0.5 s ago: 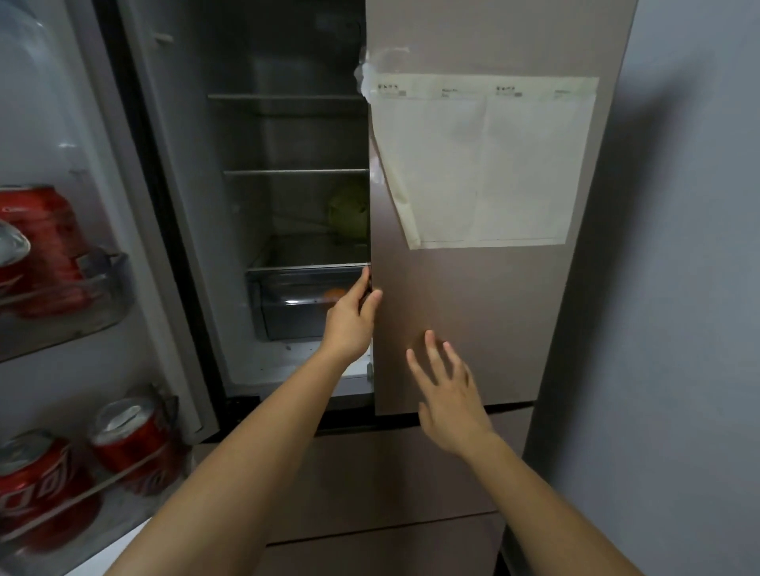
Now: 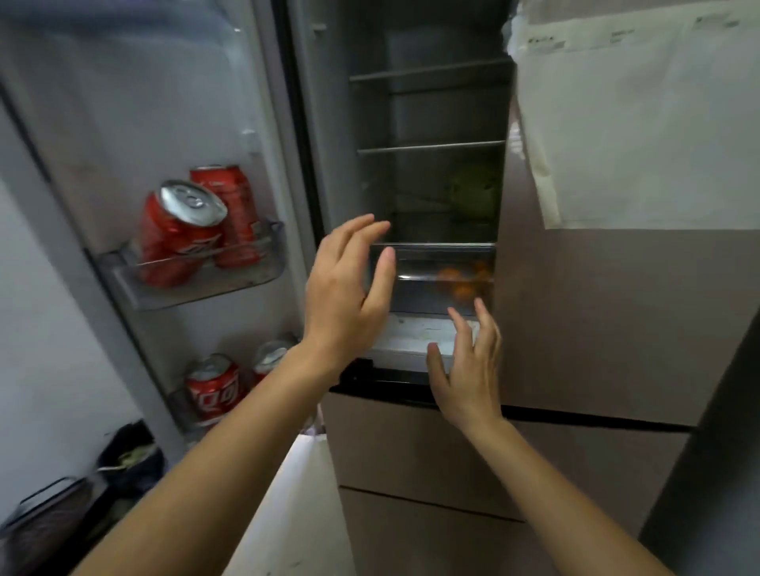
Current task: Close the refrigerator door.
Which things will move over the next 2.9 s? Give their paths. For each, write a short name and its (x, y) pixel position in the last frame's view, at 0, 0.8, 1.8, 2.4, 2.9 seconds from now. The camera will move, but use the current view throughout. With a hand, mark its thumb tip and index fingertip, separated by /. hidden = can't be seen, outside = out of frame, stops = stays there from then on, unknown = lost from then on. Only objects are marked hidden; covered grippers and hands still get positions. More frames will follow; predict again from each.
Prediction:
brown refrigerator door with torn papers and can shelves: (160, 190) (173, 208) (356, 214) (371, 204) (381, 207)
left hand: (385, 249)/(382, 223) (59, 304)/(59, 290) (429, 295)/(358, 235) (429, 290)/(421, 247) (443, 276)/(439, 235)
right hand: (432, 342)/(450, 312) (231, 451)/(268, 426) (475, 385)/(481, 355) (456, 377)/(532, 302) (468, 353)/(548, 305)

